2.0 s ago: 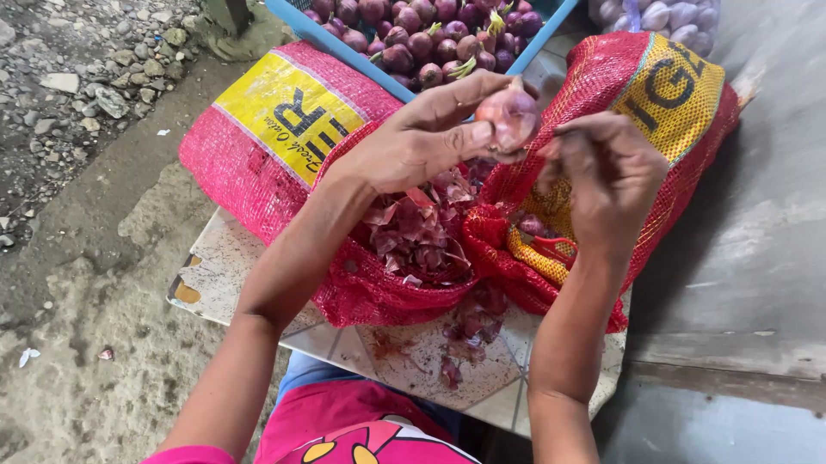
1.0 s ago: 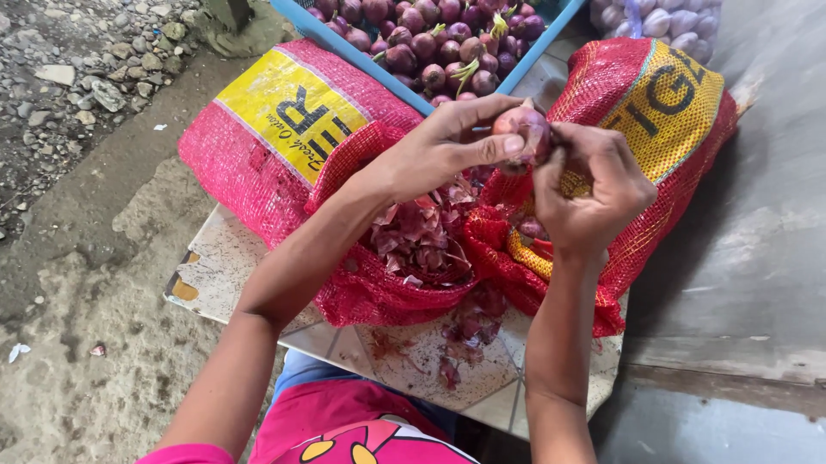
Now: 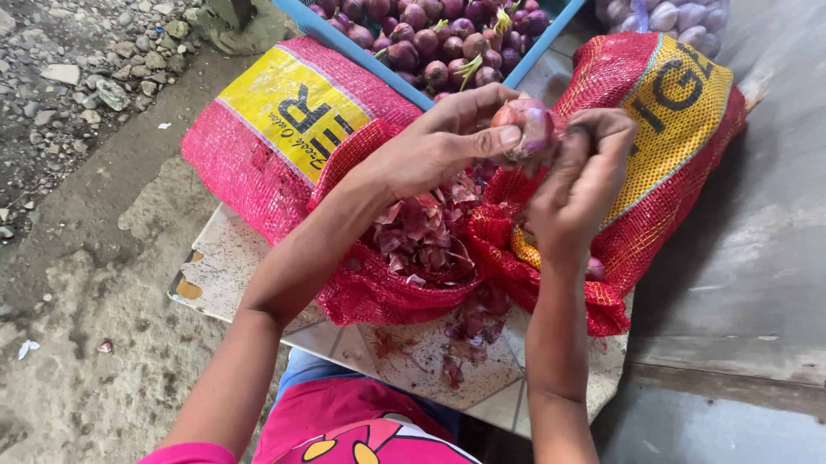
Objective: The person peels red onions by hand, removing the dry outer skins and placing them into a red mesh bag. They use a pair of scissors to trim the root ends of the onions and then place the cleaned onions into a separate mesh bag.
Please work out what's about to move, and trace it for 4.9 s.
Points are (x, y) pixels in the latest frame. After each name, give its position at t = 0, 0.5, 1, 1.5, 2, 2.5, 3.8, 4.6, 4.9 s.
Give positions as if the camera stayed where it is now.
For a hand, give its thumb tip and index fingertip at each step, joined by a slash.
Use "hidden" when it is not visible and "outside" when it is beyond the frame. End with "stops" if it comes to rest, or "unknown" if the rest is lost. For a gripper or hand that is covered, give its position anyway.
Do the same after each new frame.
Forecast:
red onion: (523, 129) (497, 96) (508, 117) (517, 130) (502, 93) (496, 100) (522, 118) (524, 119) (521, 125)
left hand: (514, 138)/(534, 117) (495, 113)/(521, 60) (499, 145)/(510, 103) (496, 151)/(530, 103) (481, 108)/(515, 56) (488, 87)/(505, 84) (524, 152)/(534, 85) (531, 160)/(537, 86) (532, 163)/(541, 97)
right hand: (584, 134)/(571, 130) (503, 172)/(496, 157) (541, 135)/(550, 118) (614, 126)/(599, 120) (479, 162)/(477, 175) (526, 137)/(561, 97) (529, 133)/(560, 96) (545, 130)/(555, 101) (535, 144)/(556, 100)

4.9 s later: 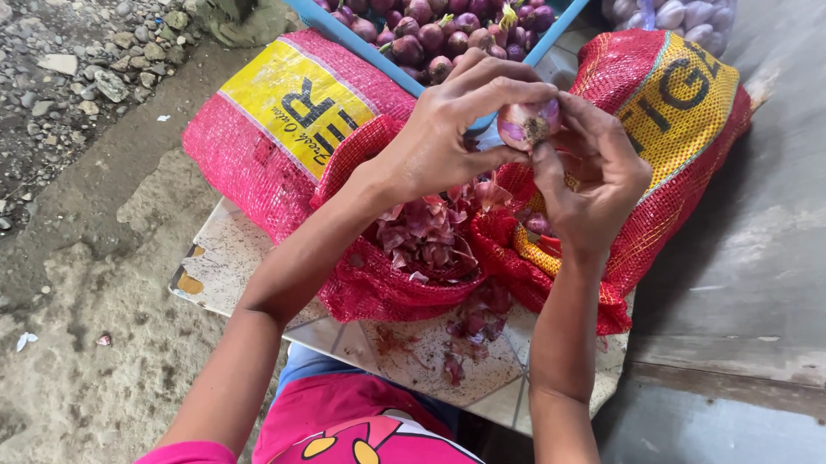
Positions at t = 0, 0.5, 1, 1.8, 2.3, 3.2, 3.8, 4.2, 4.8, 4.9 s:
red onion: (528, 121) (521, 130) (561, 54) hidden hidden hidden hidden hidden hidden hidden
red-handled scissors: hidden hidden hidden hidden hidden hidden hidden (570, 210) (542, 206) (547, 204)
pink-red mesh bag of onion skins: (332, 179) (332, 179) (332, 179) (332, 179) (345, 181) (341, 177) (348, 173) stops
left hand: (537, 160)/(549, 93) (509, 153)/(548, 107) (479, 129)/(497, 59) (464, 110)/(477, 49) (393, 111)/(397, 111) (438, 116)/(430, 116) (557, 197)/(561, 163) (551, 200)/(556, 168) (546, 193)/(550, 164) (547, 202)/(551, 172)
right hand: (541, 140)/(564, 96) (501, 153)/(540, 94) (542, 60)/(569, 40) (484, 195)/(483, 194) (398, 201)/(397, 186) (513, 176)/(501, 157) (544, 256)/(544, 240) (573, 235)/(571, 209) (530, 236)/(542, 230) (538, 231)/(548, 228)

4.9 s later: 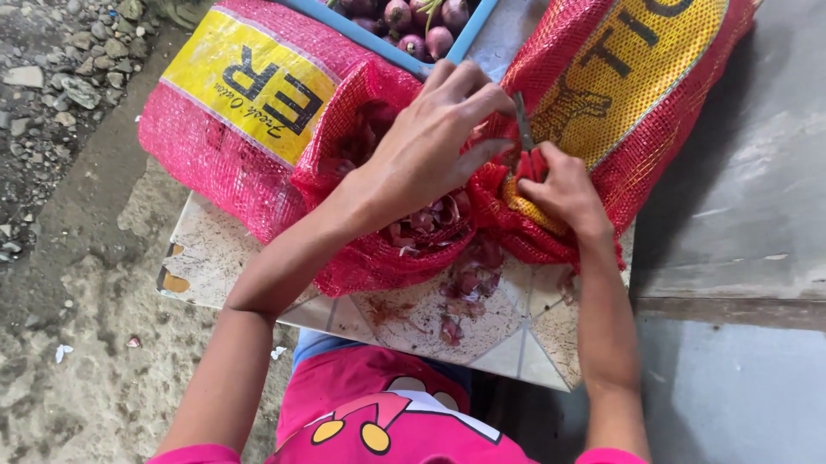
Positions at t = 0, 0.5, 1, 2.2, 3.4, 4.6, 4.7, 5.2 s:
red onion with a green sprout: (522, 159) (524, 151) (497, 104) (424, 47) outside (409, 58) (408, 57) (400, 65)
red-handled scissors: (528, 148) (555, 156) (547, 146) (491, 83) (515, 48) (465, 78) (466, 77) (476, 79)
left hand: (511, 147)/(510, 112) (534, 165)/(551, 114) (506, 145)/(524, 77) (476, 74)/(463, 30) (396, 7)/outside (443, 97)/(435, 58) (441, 96)/(426, 58) (439, 103)/(427, 65)
right hand: (522, 179)/(532, 175) (496, 172)/(529, 124) (523, 151)/(535, 112) (467, 94)/(525, 72) (475, 75)/(525, 39) (436, 119)/(505, 73) (441, 119)/(518, 80) (457, 101)/(522, 79)

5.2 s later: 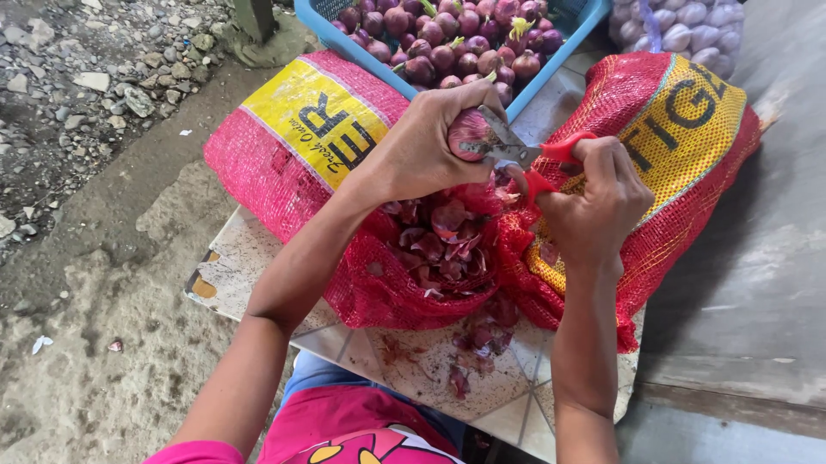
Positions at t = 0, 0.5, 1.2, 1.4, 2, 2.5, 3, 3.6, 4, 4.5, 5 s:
red onion with a green sprout: (470, 134) (465, 126) (476, 130) (471, 132) (490, 126) (491, 122) (490, 118) (496, 125) (498, 122) (503, 125) (503, 137)
red-handled scissors: (527, 155) (530, 155) (518, 153) (519, 153) (532, 144) (533, 145) (537, 145) (533, 144) (543, 141) (570, 142) (541, 161)
left hand: (497, 169)/(497, 138) (483, 142)/(494, 117) (494, 160)/(494, 128) (491, 161)/(491, 131) (505, 148)/(513, 116) (493, 156)/(516, 105) (494, 150)/(516, 96) (506, 164)/(516, 111) (507, 151)/(518, 112) (503, 114)/(505, 114) (515, 138)/(510, 130)
right hand: (509, 170)/(566, 161) (550, 158)/(559, 175) (494, 168)/(557, 161) (495, 170)/(553, 165) (502, 165)/(557, 149) (493, 171)/(566, 150) (511, 152)/(562, 183) (499, 166)/(556, 155) (522, 152)/(558, 177) (512, 161)/(540, 129) (504, 160)/(525, 144)

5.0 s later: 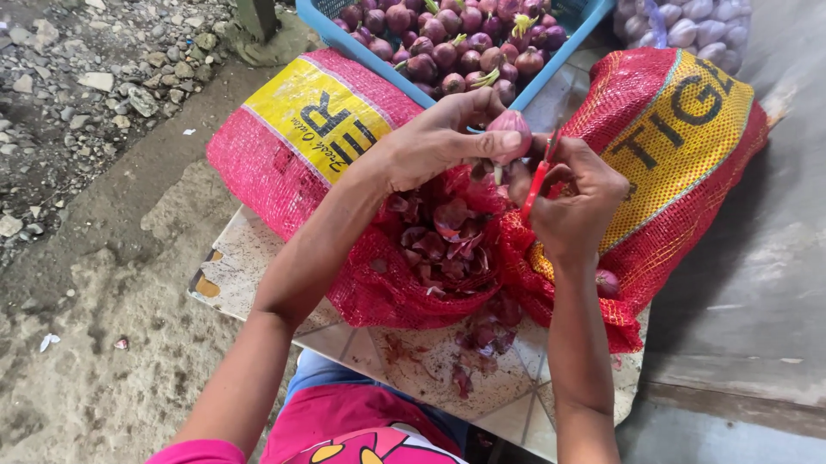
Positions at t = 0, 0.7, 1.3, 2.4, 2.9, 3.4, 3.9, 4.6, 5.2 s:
red onion with a green sprout: (507, 135) (508, 104) (510, 120) (510, 144) (503, 170) (490, 150) (485, 112) (504, 137) (501, 135)
red-handled scissors: (546, 160) (549, 166) (542, 218) stops
left hand: (519, 136)/(515, 128) (496, 105)/(515, 69) (500, 103)/(523, 98) (512, 167)/(513, 127) (495, 173)/(530, 156) (466, 147)/(516, 131) (474, 98)/(509, 89) (492, 148)/(518, 109) (495, 144)/(492, 117)
right hand: (508, 159)/(529, 142) (540, 209)/(537, 188) (624, 193)/(623, 181) (535, 155)/(540, 150) (536, 189)/(531, 184) (525, 176)/(525, 176) (497, 185)/(495, 168) (540, 162)/(531, 145) (504, 156)/(524, 149)

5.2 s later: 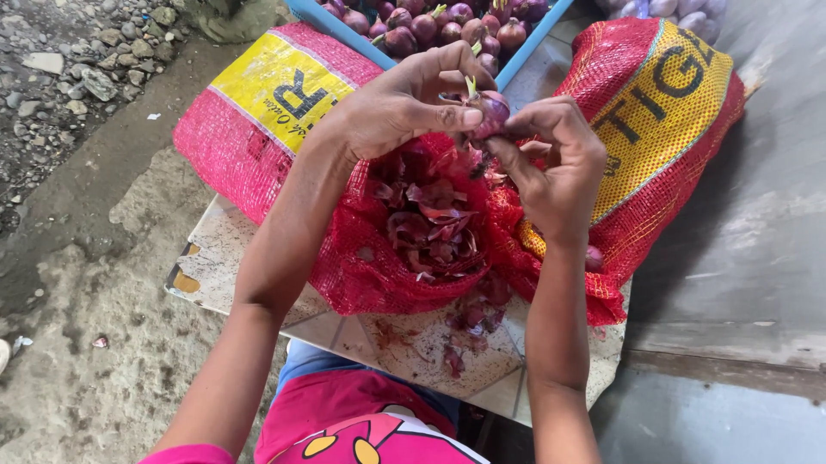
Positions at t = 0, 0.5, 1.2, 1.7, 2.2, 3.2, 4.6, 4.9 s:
red onion with a green sprout: (487, 113) (485, 106) (481, 89) (482, 102) (487, 116) (484, 119) (484, 114) (486, 109)
left hand: (481, 123)/(477, 94) (475, 113)/(476, 79) (479, 89)/(466, 64) (485, 88)/(499, 80) (488, 104)/(481, 94) (488, 109)/(482, 96) (484, 112)/(487, 91) (487, 114)/(487, 85)
right hand: (491, 136)/(511, 128) (495, 130)/(514, 116) (473, 165)/(476, 165) (495, 148)/(500, 136) (492, 138)/(519, 128) (508, 135)/(513, 140) (506, 129)/(515, 130) (502, 132)/(515, 132)

